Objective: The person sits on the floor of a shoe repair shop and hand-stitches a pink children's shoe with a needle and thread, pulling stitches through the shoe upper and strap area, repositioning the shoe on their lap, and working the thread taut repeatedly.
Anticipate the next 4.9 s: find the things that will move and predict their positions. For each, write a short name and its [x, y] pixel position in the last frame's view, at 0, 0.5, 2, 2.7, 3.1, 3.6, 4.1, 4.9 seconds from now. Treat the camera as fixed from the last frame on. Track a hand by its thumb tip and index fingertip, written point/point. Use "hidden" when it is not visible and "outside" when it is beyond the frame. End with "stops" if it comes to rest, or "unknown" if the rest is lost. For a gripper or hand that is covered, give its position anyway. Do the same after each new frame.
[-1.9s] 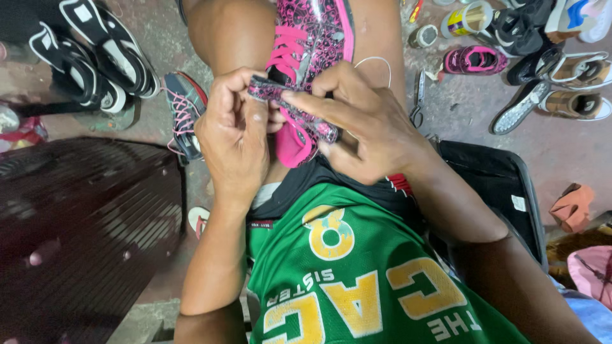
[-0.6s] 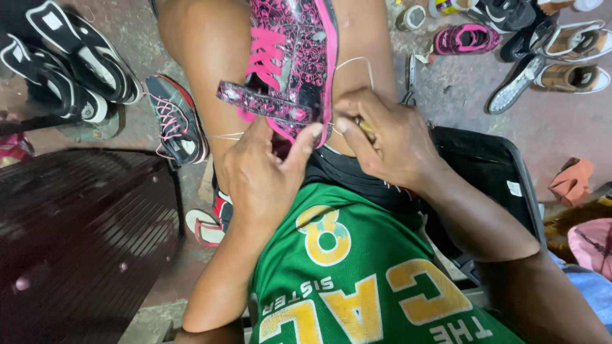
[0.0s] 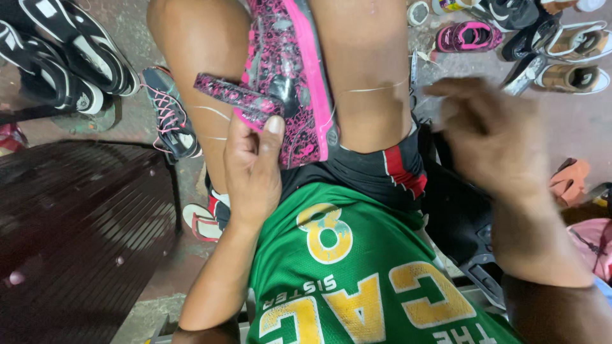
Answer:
pink and black patterned shoe: [287, 76] [292, 76] [303, 87] [323, 78] [288, 74] [291, 73] [290, 67] [290, 43]
stitching awl with yellow handle: [376, 138] [377, 138] [377, 101] [398, 98] hidden hidden hidden [384, 127]
white stitching thread: [368, 90] [371, 95] [212, 113] [263, 161] [209, 133] [212, 129] [346, 106] [342, 107]
left hand: [279, 116]/[280, 107] [305, 130]/[297, 130] [278, 168]/[243, 131] [246, 178]/[240, 176] [267, 134]/[273, 134] [282, 140]/[279, 144] [284, 138]/[278, 146] [327, 120]/[329, 109]
right hand: [449, 96]/[431, 89] [358, 126]/[339, 115] [350, 108]/[357, 99] [372, 99]/[380, 102] [337, 119]/[333, 110] [336, 121]/[339, 112] [339, 121]/[374, 88] [358, 151]/[362, 104]

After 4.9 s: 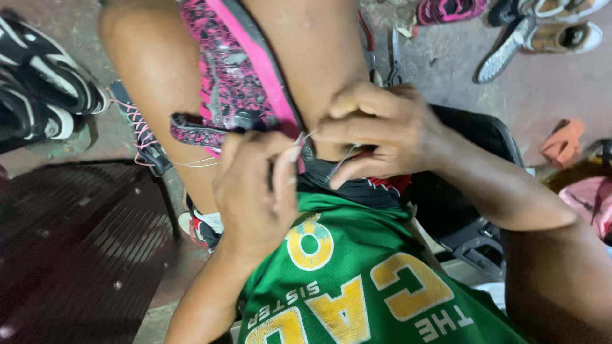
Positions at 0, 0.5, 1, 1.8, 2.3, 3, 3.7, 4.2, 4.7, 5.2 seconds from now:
pink and black patterned shoe: [239, 76] [237, 86] [232, 84] [248, 102] [245, 110] [250, 101] [243, 87] [245, 87] [244, 93] [239, 85]
stitching awl with yellow handle: [356, 150] [366, 153] [349, 152] [324, 151] [341, 142] [359, 129] [310, 135] [357, 145] [347, 145] [318, 124]
white stitching thread: [306, 137] [324, 159] [328, 114] [238, 182] [314, 119] [318, 133] [314, 82] [302, 117] stops
left hand: [293, 151]/[292, 143] [330, 174]/[296, 105] [338, 179]/[269, 104] [240, 187]/[219, 205] [237, 183]/[221, 172] [241, 171]/[232, 164] [237, 169]/[224, 176] [274, 162]/[259, 168] [274, 160]/[254, 169] [262, 157]/[248, 147]
right hand: [331, 177]/[329, 127] [337, 168]/[333, 156] [518, 18]/outside [286, 187]/[294, 113] [318, 184]/[322, 85] [333, 131]/[339, 139] [276, 132]/[293, 140] [331, 135]/[311, 125] [325, 133]/[302, 120] [302, 126]/[301, 123]

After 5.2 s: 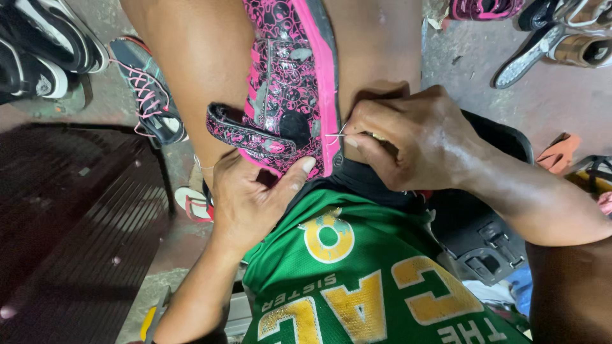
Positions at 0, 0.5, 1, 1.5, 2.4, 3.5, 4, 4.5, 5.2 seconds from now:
pink and black patterned shoe: [292, 81] [292, 91] [337, 98] [303, 110] [302, 95] [312, 90] [306, 99] [302, 95] [301, 100]
stitching awl with yellow handle: [375, 137] [359, 139] [374, 140] [388, 140] [354, 145] [420, 163] [451, 171] [431, 170] [403, 167]
white stitching thread: [342, 128] [314, 155] [286, 183] [218, 174] hidden [371, 147] [376, 172] [370, 112] [361, 144]
left hand: [307, 163]/[292, 150] [300, 182]/[278, 175] [279, 210]/[246, 182] [269, 175]/[275, 169] [282, 169]/[283, 178] [352, 156]/[352, 153] [366, 185]/[370, 118] [391, 200]/[347, 109] [270, 187]/[251, 192]
right hand: [355, 135]/[356, 132] [331, 140]/[340, 132] [398, 117]/[411, 113] [361, 144]/[365, 136] [348, 162]/[364, 138] [378, 188]/[394, 144] [399, 183]/[401, 173] [603, 50]/[603, 46] [367, 194]/[380, 128]

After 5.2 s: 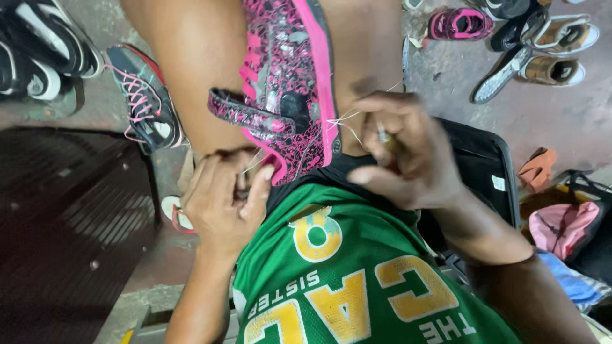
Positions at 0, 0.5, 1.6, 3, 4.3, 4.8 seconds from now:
pink and black patterned shoe: [290, 81] [294, 81] [291, 77] [292, 73] [287, 71] [276, 59]
stitching awl with yellow handle: [385, 140] [352, 132] [366, 132] [350, 115] [340, 113] [322, 104]
white stitching thread: [346, 122] [224, 159] [355, 116] [367, 80] [325, 108] [325, 108]
left hand: [258, 166]/[240, 170] [158, 177]/[148, 200] [240, 131]/[222, 138] [270, 154]/[260, 158] [305, 138]/[296, 142] [294, 129]/[290, 128]
right hand: [352, 167]/[363, 103] [308, 154]/[337, 92] [323, 161]/[349, 78] [318, 109]/[336, 117] [359, 119]/[342, 107] [335, 104]/[335, 103]

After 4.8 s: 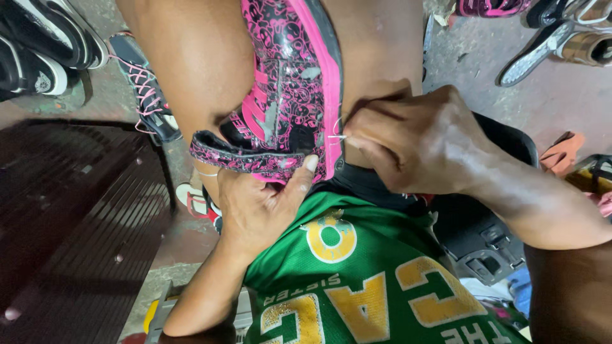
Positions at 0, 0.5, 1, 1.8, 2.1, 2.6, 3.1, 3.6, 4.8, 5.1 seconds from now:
pink and black patterned shoe: [292, 86] [297, 102] [299, 112] [305, 100] [307, 99] [303, 107] [302, 103] [308, 95] [310, 113] [312, 107]
stitching awl with yellow handle: [341, 137] [389, 140] [391, 134] hidden hidden hidden [411, 124] [418, 142] hidden hidden
white stitching thread: [338, 124] [372, 108] [365, 145] [348, 136] [347, 139] [346, 139] [367, 126] [239, 183] [387, 114] [390, 119]
left hand: [311, 161]/[306, 159] [252, 193]/[251, 192] [264, 199]/[250, 182] [283, 163]/[283, 174] [289, 165]/[293, 171] [281, 172]/[287, 168] [286, 171]/[278, 173] [366, 176]/[375, 157] [391, 207]/[357, 137] [396, 204]/[360, 128]
right hand: [354, 133]/[354, 132] [389, 168]/[400, 138] [463, 129]/[487, 97] [360, 161]/[367, 153] [383, 155]/[369, 143] [367, 153]/[364, 141] [367, 139]/[425, 122] [390, 166]/[434, 147] [581, 56]/[586, 32] [451, 147]/[444, 121]

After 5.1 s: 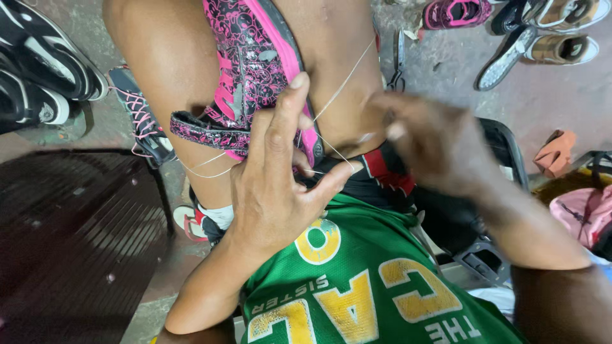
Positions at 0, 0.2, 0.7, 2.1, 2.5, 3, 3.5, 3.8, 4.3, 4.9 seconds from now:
pink and black patterned shoe: [256, 72] [259, 79] [253, 89] [245, 75] [253, 94] [263, 88] [258, 77] [244, 65] [229, 63] [270, 88]
stitching awl with yellow handle: hidden [374, 141] [339, 132] [309, 121] [364, 72] [370, 135] [361, 137] [300, 111] hidden hidden
white stitching thread: [339, 91] [335, 87] [209, 162] [344, 70] [318, 107] [344, 87] [344, 87] [344, 87] [344, 87] [275, 152]
left hand: [354, 167]/[296, 81] [295, 171]/[263, 135] [172, 182]/[167, 222] [249, 158]/[233, 179] [283, 156]/[262, 151] [269, 149]/[259, 154] [269, 150]/[259, 152] [272, 148]/[260, 140] [263, 156]/[250, 147] [242, 183]/[218, 177]
right hand: [412, 123]/[401, 99] [373, 137]/[362, 104] [289, 158]/[305, 88] [276, 111]/[298, 123] [371, 67]/[359, 81] [342, 127]/[326, 112] [334, 122]/[314, 109] [330, 116]/[311, 105] [291, 104]/[298, 98] [334, 89]/[339, 89]

